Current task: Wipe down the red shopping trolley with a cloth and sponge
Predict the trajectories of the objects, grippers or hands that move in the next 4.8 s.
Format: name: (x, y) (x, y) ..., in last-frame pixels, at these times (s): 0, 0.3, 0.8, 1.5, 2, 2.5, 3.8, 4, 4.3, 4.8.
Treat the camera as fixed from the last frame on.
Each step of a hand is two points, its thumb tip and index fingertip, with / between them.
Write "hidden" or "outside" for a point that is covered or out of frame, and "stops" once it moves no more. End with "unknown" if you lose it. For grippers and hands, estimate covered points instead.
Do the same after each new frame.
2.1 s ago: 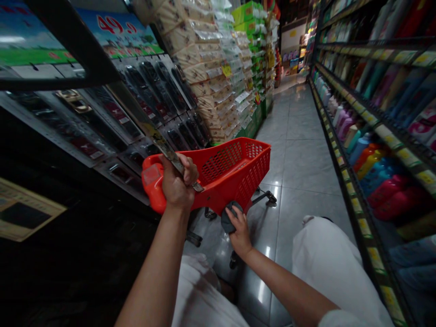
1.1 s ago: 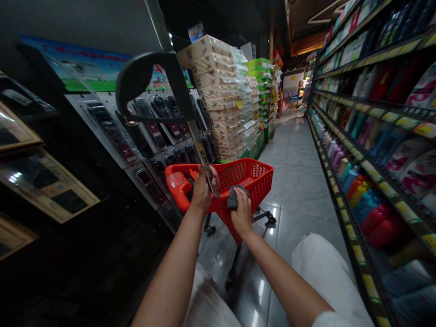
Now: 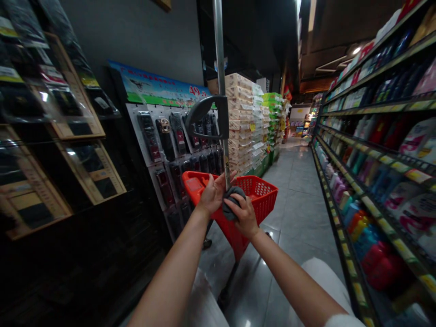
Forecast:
grey cloth with yellow sponge: (233, 202) (229, 149) (224, 105) (204, 105) (211, 136) (220, 128) (227, 200) (227, 208) (227, 213) (236, 212)
left hand: (212, 174)/(230, 172) (211, 174)/(226, 173) (211, 174)/(226, 172) (210, 174)/(227, 172) (210, 174)/(228, 172) (210, 174)/(227, 173) (206, 173)/(228, 173) (198, 171)/(217, 178) (202, 182)/(207, 187) (212, 188)/(217, 191)
right hand: (234, 207)/(223, 196) (226, 164)/(218, 149) (226, 118)/(219, 88) (203, 109)/(192, 98) (213, 152)/(201, 152) (222, 144)/(208, 132) (231, 207)/(219, 197) (234, 217)/(220, 204) (234, 223)/(221, 209) (240, 221)/(232, 204)

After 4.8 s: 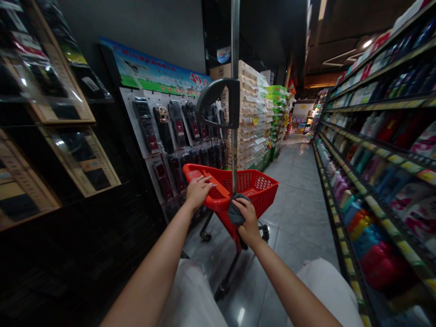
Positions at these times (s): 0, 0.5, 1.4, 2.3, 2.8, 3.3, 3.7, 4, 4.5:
red shopping trolley: (234, 194) (238, 191) (239, 193) (244, 193) stops
grey cloth with yellow sponge: (237, 209) (256, 208) (277, 203) (284, 197) (283, 191) (277, 193) (271, 192) (265, 191) (246, 194)
left hand: (212, 184)/(217, 187) (233, 183)/(236, 185) (218, 176)/(217, 180) (230, 175)/(225, 182) (241, 178)/(233, 182) (240, 179)/(232, 183) (238, 178)/(232, 182) (242, 181)/(236, 180) (230, 183)/(226, 194)
right hand: (241, 219)/(234, 201) (255, 214)/(255, 199) (278, 200)/(274, 191) (285, 198)/(283, 184) (283, 195)/(282, 178) (277, 195)/(275, 181) unknown

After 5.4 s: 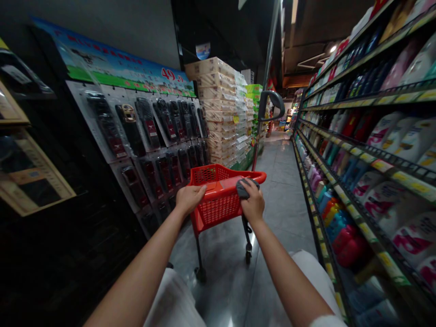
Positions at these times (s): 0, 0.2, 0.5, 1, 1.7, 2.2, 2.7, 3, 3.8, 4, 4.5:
grey cloth with yellow sponge: (245, 189) (247, 177) (232, 182) (230, 181) (231, 183) (266, 183) (266, 177) (270, 183) (239, 183) (248, 185) (245, 190)
left hand: (205, 186)/(203, 198) (206, 187)/(204, 199) (209, 187)/(207, 198) (209, 188)/(206, 200) (208, 187)/(206, 197) (204, 187)/(203, 197) (205, 186)/(202, 199) (206, 186)/(203, 198) (219, 187)/(216, 197) (218, 188)/(215, 198) (217, 186)/(219, 194)
right hand: (244, 195)/(237, 182) (248, 183)/(243, 173) (233, 189)/(226, 183) (234, 188)/(227, 185) (231, 191)/(223, 185) (266, 185)/(258, 178) (262, 176)/(258, 175) (267, 185)/(265, 173) (239, 189)/(231, 184) (249, 191)/(239, 183) (247, 198)/(236, 187)

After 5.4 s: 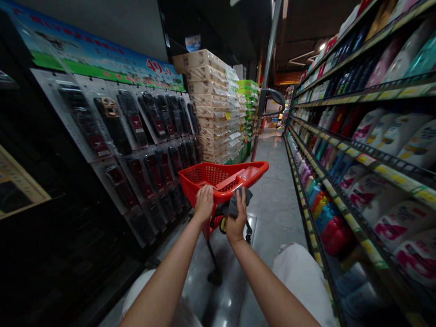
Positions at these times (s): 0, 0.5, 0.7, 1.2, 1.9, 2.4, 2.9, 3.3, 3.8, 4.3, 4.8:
red shopping trolley: (215, 189) (217, 188) (217, 188) (212, 190) (214, 194) (213, 196) (212, 202) (217, 202) (221, 208) (235, 212) (237, 215)
grey cloth with yellow sponge: (235, 203) (243, 199) (250, 191) (250, 199) (264, 201) (265, 195) (254, 195) (258, 186) (254, 203) (257, 230) (270, 197)
left hand: (209, 190)/(216, 191) (215, 190)/(220, 190) (217, 192)/(222, 189) (226, 194)/(228, 188) (233, 197)/(231, 189) (239, 195)/(235, 194) (234, 197)/(236, 195) (215, 205)/(214, 199) (233, 222)/(243, 215) (212, 200)/(205, 188) (206, 205)/(208, 204)
right hand: (234, 205)/(238, 188) (240, 201)/(238, 185) (248, 191)/(246, 178) (252, 196)/(250, 183) (264, 197)/(258, 189) (264, 200)/(258, 189) (256, 204)/(246, 195) (257, 193)/(251, 190) (255, 211)/(245, 202) (257, 239)/(246, 227) (267, 198)/(259, 191)

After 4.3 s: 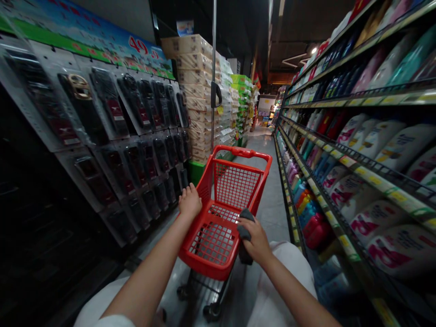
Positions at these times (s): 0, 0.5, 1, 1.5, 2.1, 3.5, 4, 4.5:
red shopping trolley: (223, 211) (225, 214) (223, 231) (216, 237) (213, 234) (209, 225) stops
grey cloth with yellow sponge: (245, 229) (259, 195) (253, 201) (262, 166) (241, 175) (206, 156) (219, 158) (184, 160)
left hand: (199, 198)/(192, 186) (193, 204)/(195, 202) (187, 230)/(193, 227) (175, 248)/(182, 240) (168, 252)/(172, 240) (173, 194)/(174, 193) stops
right hand: (244, 238)/(234, 226) (256, 197)/(248, 189) (255, 210)/(244, 203) (259, 163)/(269, 148) (245, 179)/(241, 169) (197, 158)/(201, 154) (217, 162)/(216, 155) (187, 164)/(181, 158)

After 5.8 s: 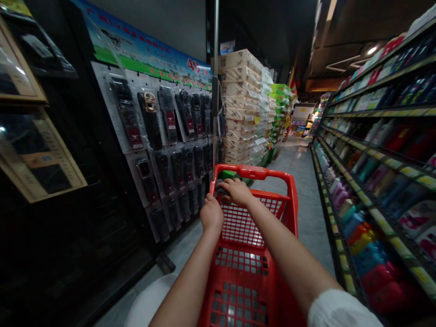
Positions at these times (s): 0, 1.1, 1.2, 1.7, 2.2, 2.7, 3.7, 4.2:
grey cloth with yellow sponge: (223, 191) (272, 191) (270, 191) (261, 169) (224, 167) (242, 170) (279, 173) (260, 169)
right hand: (224, 196)/(219, 185) (274, 196)/(266, 188) (270, 196)/(262, 188) (258, 171)/(257, 163) (223, 170)/(219, 165) (243, 176)/(237, 173) (280, 178)/(271, 170) (262, 172)/(257, 164)

